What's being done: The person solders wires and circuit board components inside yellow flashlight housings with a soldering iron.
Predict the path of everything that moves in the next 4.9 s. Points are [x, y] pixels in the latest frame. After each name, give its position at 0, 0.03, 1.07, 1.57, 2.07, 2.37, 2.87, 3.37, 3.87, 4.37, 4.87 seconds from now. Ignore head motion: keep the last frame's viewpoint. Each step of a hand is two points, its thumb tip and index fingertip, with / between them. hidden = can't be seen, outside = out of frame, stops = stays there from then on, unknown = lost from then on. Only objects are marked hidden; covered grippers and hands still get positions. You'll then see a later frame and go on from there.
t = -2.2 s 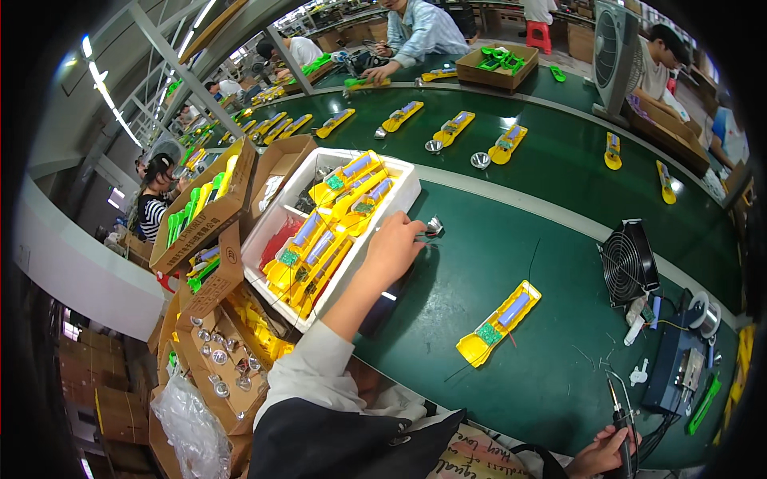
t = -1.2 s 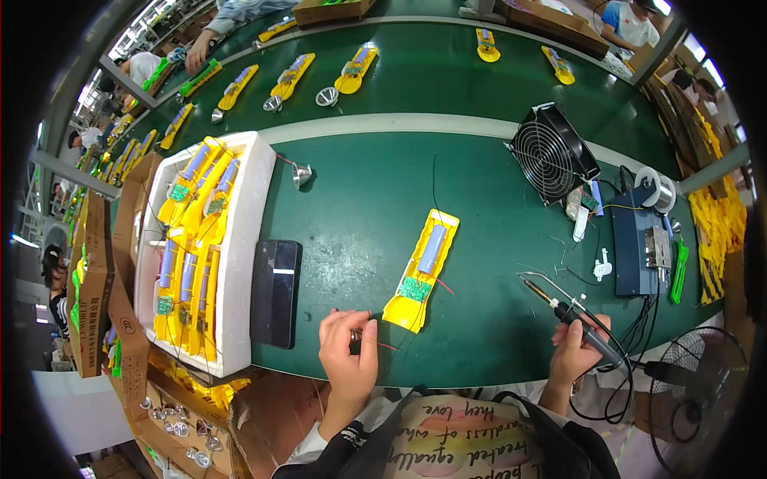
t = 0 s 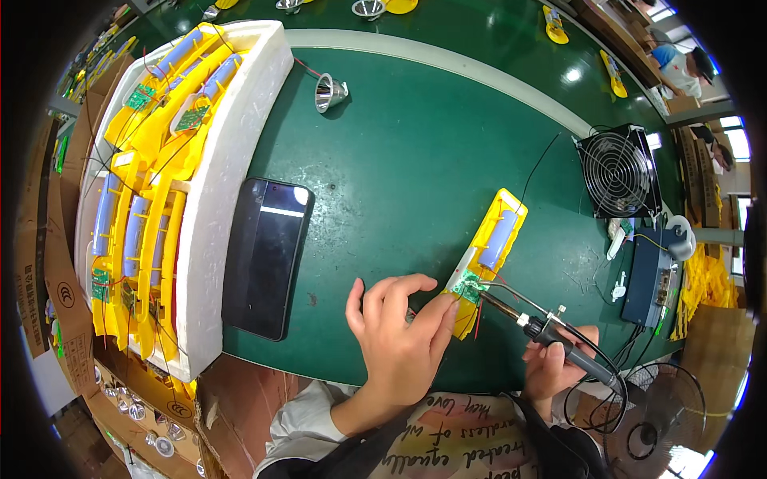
soldering iron: [554, 339] [551, 339] [546, 342] [548, 343] [583, 351] [592, 337] [595, 346] [553, 348] stops
silver reflector with wires: [411, 315] [411, 315] hidden hidden hidden [404, 331] [403, 322] [411, 325] stops
right hand: [558, 343]/[566, 330] [557, 342]/[565, 331] [545, 350]/[561, 337] [548, 353]/[564, 338] [587, 362]/[594, 350] [595, 335]/[600, 332] [598, 349]/[604, 341] [560, 358]/[572, 341] [556, 358]/[570, 340] stops

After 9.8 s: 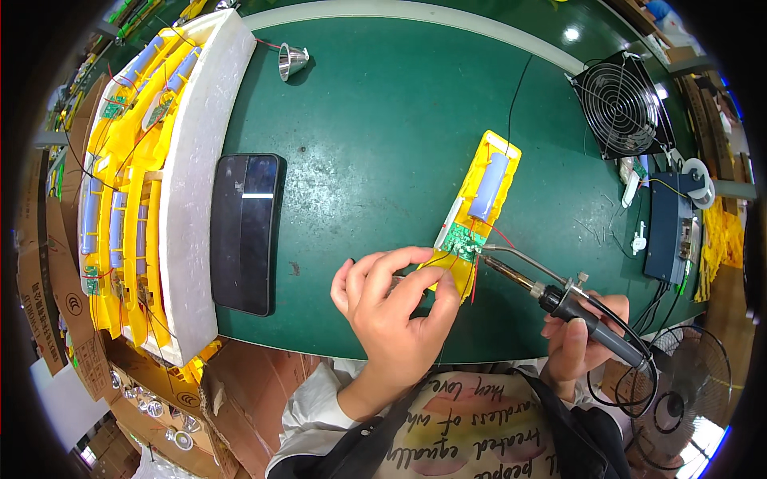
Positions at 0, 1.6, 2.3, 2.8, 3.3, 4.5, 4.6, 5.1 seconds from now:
soldering iron: [569, 309] [566, 307] [580, 303] [631, 289] [627, 273] [644, 280] [641, 290] [625, 293]
yellow flashlight housing: [477, 211] [476, 210] [469, 210] [426, 73] outside outside stops
silver reflector with wires: [397, 283] [396, 281] [432, 309] [343, 21] outside outside stops
silver reflector with wires: [292, 61] [292, 61] [292, 61] [292, 61] hidden hidden hidden [350, 211]
left hand: [432, 279]/[434, 279] [434, 278]/[435, 276] [440, 279]/[430, 271] [410, 122]/[373, 95] outside [298, 46]/[276, 64] [289, 51]/[281, 58] [353, 206]/[345, 187]
right hand: [575, 318]/[589, 300] [569, 316]/[586, 298] [588, 311]/[599, 296] [634, 289]/[636, 283] [626, 270]/[620, 264] [646, 281]/[643, 278] [645, 288]/[642, 285] [629, 295]/[631, 288]

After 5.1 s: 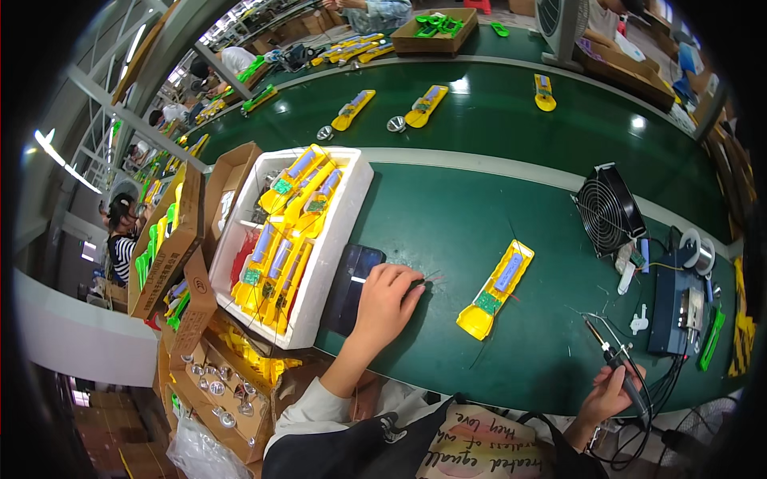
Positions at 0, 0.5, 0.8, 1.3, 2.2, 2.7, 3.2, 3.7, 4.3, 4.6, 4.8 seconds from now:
soldering iron: [618, 365] [606, 368] [608, 360] [570, 358] [551, 354] [548, 353] [549, 354] [589, 369] [580, 375] [552, 365] [552, 362]
silver reflector with wires: [416, 287] [416, 305] [454, 330] [463, 339] [464, 341] [465, 342] [465, 342] [459, 341] [465, 349] stops
left hand: [420, 288]/[417, 276] [429, 297]/[427, 294] [469, 323]/[464, 321] [476, 328]/[472, 325] unknown
right hand: [622, 366]/[626, 360] [604, 360]/[610, 357] [605, 353]/[612, 353] [570, 358]/[587, 355] [544, 355]/[563, 354] [542, 355]/[562, 352] [544, 357]/[562, 356] [589, 370]/[600, 371] [581, 376]/[596, 371] [548, 366]/[566, 362] [548, 364]/[566, 360]

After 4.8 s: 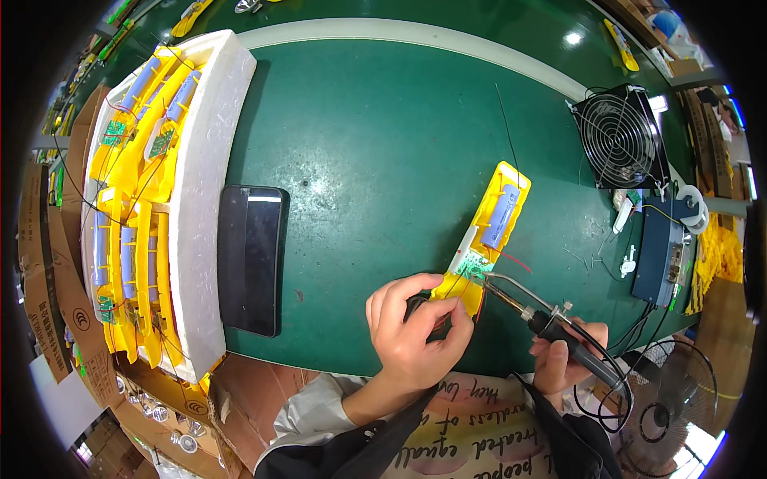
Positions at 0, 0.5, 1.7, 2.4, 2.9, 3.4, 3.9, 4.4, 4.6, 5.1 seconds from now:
soldering iron: [556, 333] [553, 334] [556, 333] [575, 337] [604, 325] [615, 306] [619, 269] [615, 242] [613, 231] [612, 296]
yellow flashlight housing: [487, 238] [485, 237] [486, 237] [482, 235] [478, 133] outside outside stops
yellow flashlight housing: outside outside outside outside outside outside outside [460, 245] stops
silver reflector with wires: [439, 323] [439, 322] [438, 323] [441, 321] [394, 187] [342, 59] outside stops
bunch of silver reflectors: [159, 413] [159, 413] [159, 413] [159, 413] [159, 413] [159, 413] [159, 413] [159, 413] [159, 413] [185, 394]
left hand: [451, 305]/[452, 303] [450, 306]/[451, 303] [448, 306]/[450, 304] [448, 302]/[448, 303] [432, 178]/[409, 144] outside [470, 9]/[463, 5] [303, 368]/[274, 363] [138, 390]/[134, 393] [200, 396]/[170, 378]
right hand: [554, 339]/[570, 327] [552, 340]/[570, 328] [553, 339]/[573, 326] [581, 347]/[592, 333] [607, 326]/[611, 318] [615, 308]/[617, 305] [632, 281]/[632, 278] [643, 292]/[637, 287] [630, 280]/[625, 278] [615, 296]/[619, 291]

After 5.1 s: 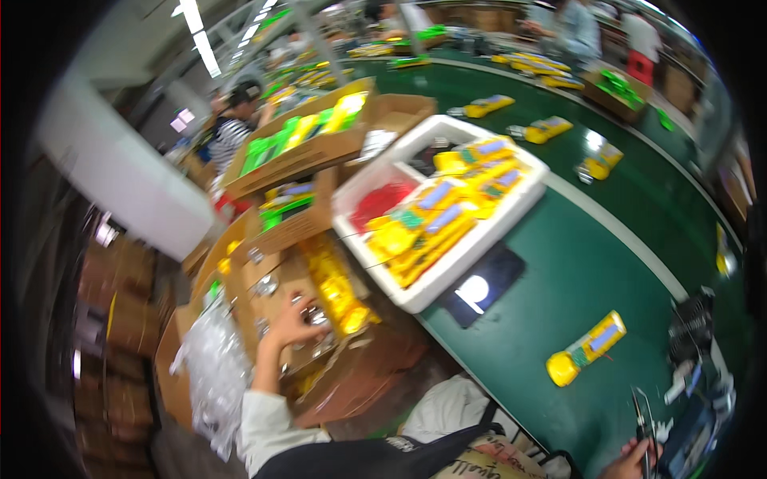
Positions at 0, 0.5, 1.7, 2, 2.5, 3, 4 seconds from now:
soldering iron: [644, 441] [630, 447] [631, 444] [628, 443] [620, 448] [621, 443] [601, 419]
bunch of silver reflectors: [312, 315] [275, 305] [546, 279] stops
silver reflector with wires: hidden hidden [528, 301] [508, 355] [523, 358] [526, 364] [533, 365]
left hand: [323, 327]/[312, 297] [290, 313]/[273, 289] [532, 313]/[529, 306] [517, 349]/[521, 343] [529, 347]/[536, 341] [544, 357]/[545, 353] [554, 375]/[554, 369]
right hand: [646, 438]/[649, 440] [633, 446]/[636, 447] [633, 445]/[636, 444] [631, 444]/[635, 442] [623, 448]/[627, 447] [623, 439]/[626, 441] [599, 420]/[610, 421]

